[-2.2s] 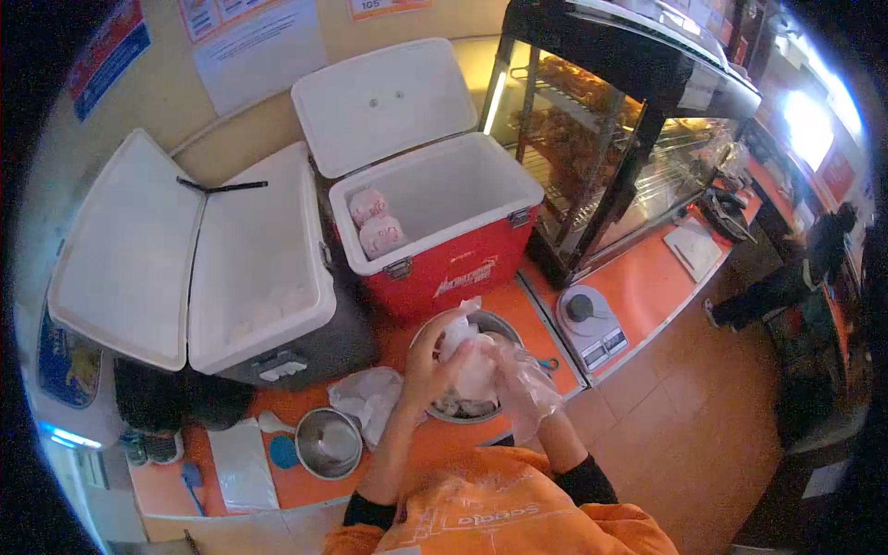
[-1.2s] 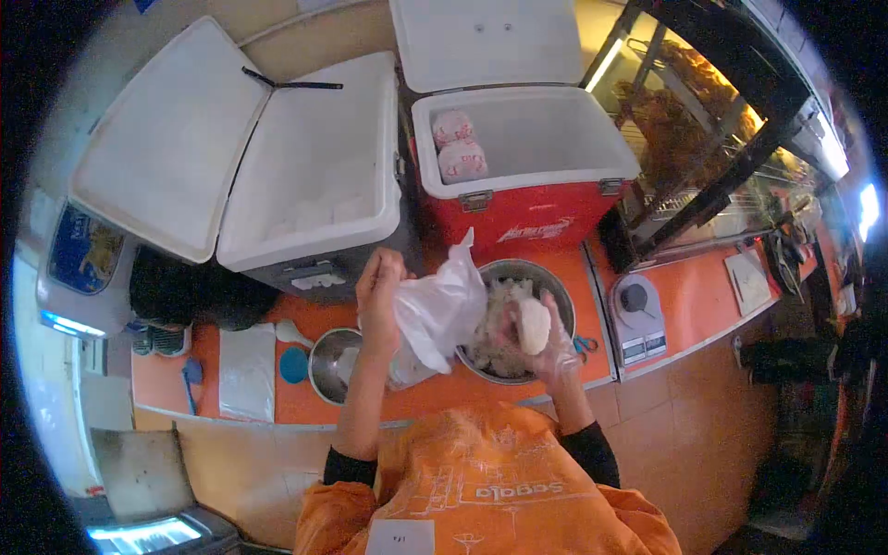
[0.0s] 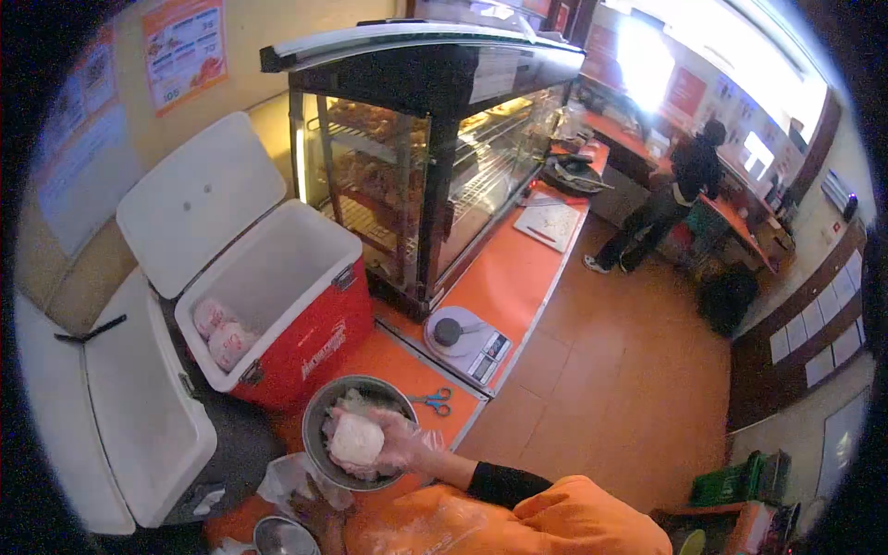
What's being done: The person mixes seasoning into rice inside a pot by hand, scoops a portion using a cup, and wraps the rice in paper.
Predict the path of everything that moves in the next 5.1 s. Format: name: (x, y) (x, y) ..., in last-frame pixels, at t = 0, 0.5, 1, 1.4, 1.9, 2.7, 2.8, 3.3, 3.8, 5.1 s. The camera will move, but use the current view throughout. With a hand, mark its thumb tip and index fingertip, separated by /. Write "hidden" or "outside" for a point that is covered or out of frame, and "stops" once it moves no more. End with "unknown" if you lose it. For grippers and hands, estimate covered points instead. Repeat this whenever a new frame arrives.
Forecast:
bunch of crumpled plastic wrappers: (294, 486) (275, 480) (287, 417) (398, 303) (400, 331) (400, 341) stops
white plastic rice paddle: (235, 546) (235, 546) (235, 546) (235, 546) (235, 546) (235, 546) (235, 546) (235, 546) (235, 546) (276, 477)
left hand: (349, 509)/(298, 481) (304, 498)/(275, 478) (331, 455)/(300, 414) (399, 348)/(405, 308) (422, 368)/(409, 319) (341, 473)/(324, 460) (340, 471)/(325, 455) (384, 488)/(376, 488) (387, 543)/(388, 532) (319, 424)/(313, 419)
right hand: (371, 414)/(339, 415) (355, 439)/(346, 435) (347, 412)/(340, 413) (360, 433)/(351, 416) (372, 435)/(364, 422) (352, 427)/(329, 400) (368, 430)/(340, 414) (338, 446)/(323, 432) (363, 401)/(365, 407) (319, 479)/(297, 456)

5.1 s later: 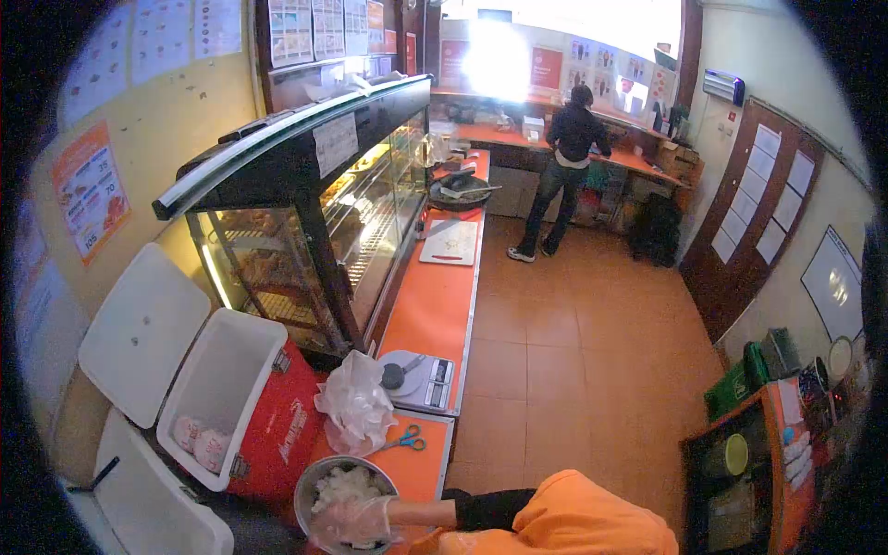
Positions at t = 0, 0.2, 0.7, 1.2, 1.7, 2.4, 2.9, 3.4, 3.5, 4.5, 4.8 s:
white plastic rice paddle: outside (308, 549) (338, 517) (369, 481) (371, 510) (363, 487) (361, 479) (371, 509) (359, 491) (353, 494) (366, 518)
left hand: (315, 496)/(310, 494) (314, 494)/(309, 493) (313, 528)/(309, 525) (304, 528)/(303, 522) (301, 529)/(301, 527) (305, 527)/(306, 525) (301, 524)/(299, 522) stops
right hand: (332, 539)/(305, 526) (338, 545)/(312, 534) (361, 482)/(357, 476) (347, 484)/(336, 475) (362, 510)/(336, 517) (347, 493)/(349, 488) (346, 485)/(339, 479) (360, 510)/(333, 518) (362, 496)/(345, 495) (348, 494)/(339, 491) (358, 532)/(343, 544)

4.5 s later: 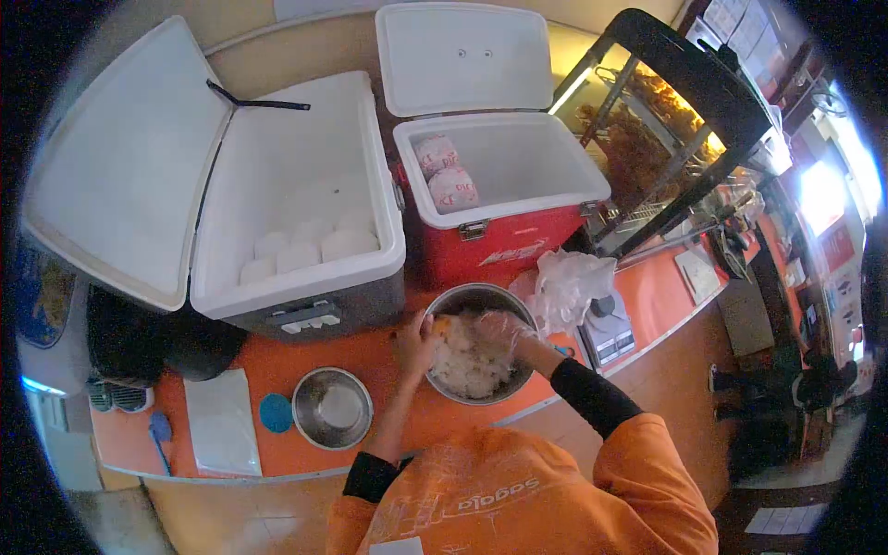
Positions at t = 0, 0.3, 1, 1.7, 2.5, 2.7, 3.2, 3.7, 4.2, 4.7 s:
white plastic rice paddle: (465, 337) (466, 367) (481, 340) (451, 363) (467, 347) (487, 372) (481, 355) (478, 367) (475, 339) (478, 352)
left hand: (430, 318)/(425, 311) (428, 315)/(426, 310) (430, 317)/(425, 315) (444, 306)/(441, 299) (424, 315)/(422, 316) (430, 318)/(426, 315) (438, 311)/(434, 308) stops
right hand: (482, 338)/(476, 328) (486, 381)/(464, 376) (482, 327)/(476, 314) (479, 374)/(451, 364) (477, 361)/(483, 343) (494, 359)/(503, 346) (483, 359)/(481, 346) (498, 360)/(498, 348) (491, 349)/(499, 340) (479, 345)/(481, 334)

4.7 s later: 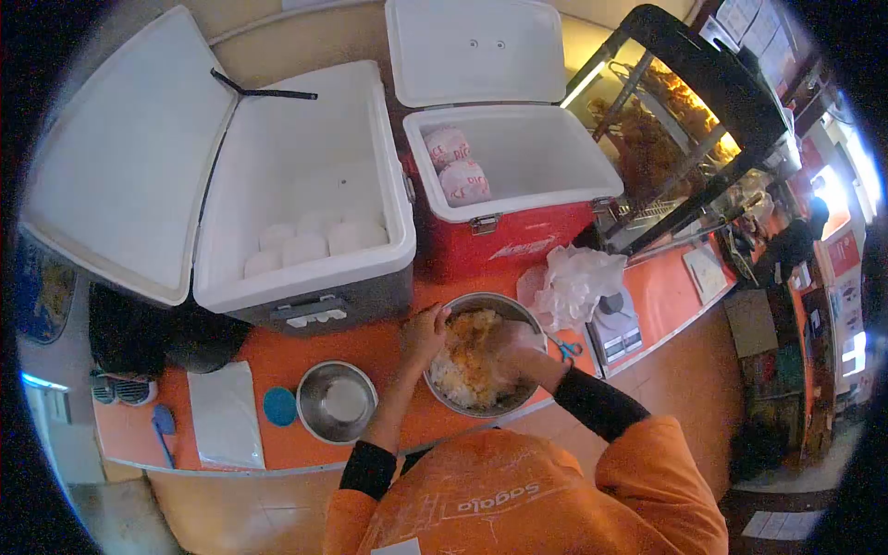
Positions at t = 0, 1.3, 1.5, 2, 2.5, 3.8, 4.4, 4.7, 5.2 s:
white plastic rice paddle: (486, 347) (469, 338) (462, 372) (474, 348) (462, 352) (486, 337) (472, 344) (480, 380) (466, 352)
left hand: (445, 310)/(440, 306) (445, 307)/(442, 307) (446, 306)/(440, 307) (450, 307)/(443, 308) (451, 301)/(448, 295) (454, 298)/(454, 293) (466, 298)/(462, 300) (467, 299)/(460, 294) (427, 329)/(425, 329)
right hand: (486, 340)/(489, 329) (487, 348)/(489, 337) (478, 365)/(475, 357) (494, 349)/(490, 333) (479, 362)/(477, 351) (504, 341)/(504, 329) (491, 358)/(485, 351) (496, 372)/(499, 364) (457, 350)/(464, 338)

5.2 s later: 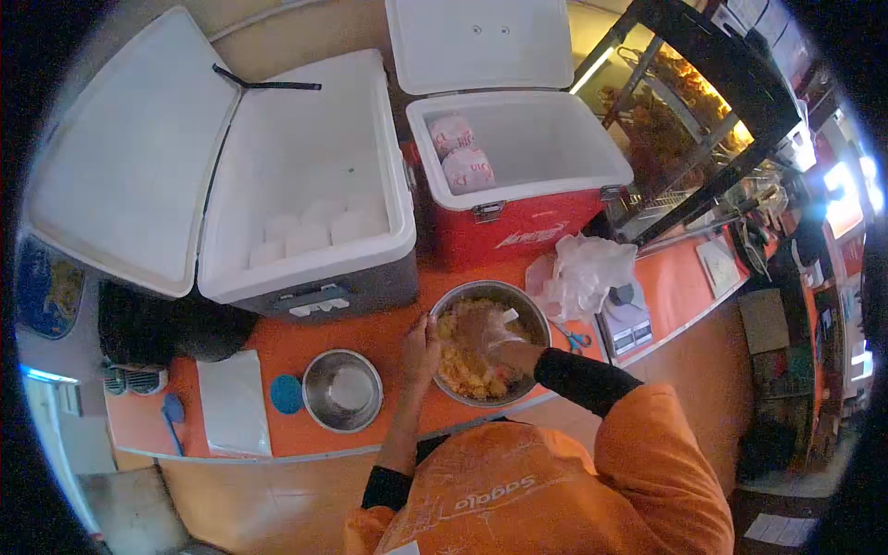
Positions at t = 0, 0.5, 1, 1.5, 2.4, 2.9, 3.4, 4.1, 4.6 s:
white plastic rice paddle: (472, 341) (490, 325) (472, 357) (477, 354) (456, 336) (482, 347) (468, 343) (450, 348) (455, 327)
left hand: (432, 318)/(431, 318) (448, 298)/(443, 290) (455, 292)/(451, 286) (455, 292)/(452, 287) (459, 290)/(455, 291) (459, 293)/(455, 291) (428, 321)/(424, 320) (425, 321)/(424, 323) (431, 311)/(427, 308)
right hand: (462, 339)/(470, 327) (492, 324)/(492, 314) (503, 362)/(495, 349) (496, 345)/(490, 333) (467, 342)/(467, 329) (514, 351)/(511, 343) (484, 350)/(477, 339) (460, 358)/(460, 349) (472, 324)/(476, 318)

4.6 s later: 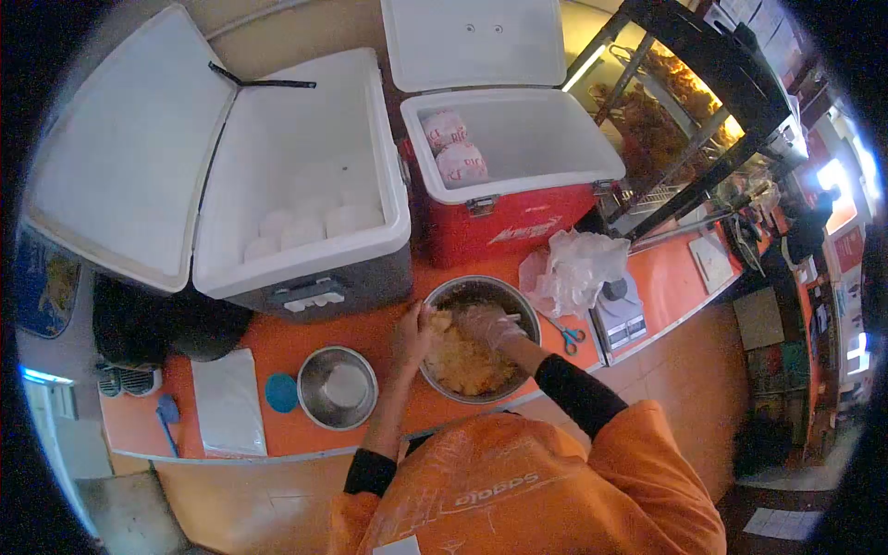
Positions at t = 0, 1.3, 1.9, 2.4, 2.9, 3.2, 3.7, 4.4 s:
white plastic rice paddle: (450, 323) (483, 335) (443, 367) (452, 347) (487, 329) (452, 330) (473, 334) (491, 326)
left hand: (425, 306)/(422, 303) (428, 307)/(419, 301) (434, 291)/(432, 286) (436, 285)/(433, 281) (443, 284)/(439, 280) (457, 284)/(456, 278) (441, 294)/(432, 286) (420, 323)/(413, 313)
right hand: (467, 320)/(470, 314) (491, 342)/(489, 316) (464, 357)/(447, 346) (471, 345)/(459, 331) (486, 321)/(482, 304) (462, 334)/(450, 322) (488, 353)/(465, 330) (483, 325)/(483, 312)

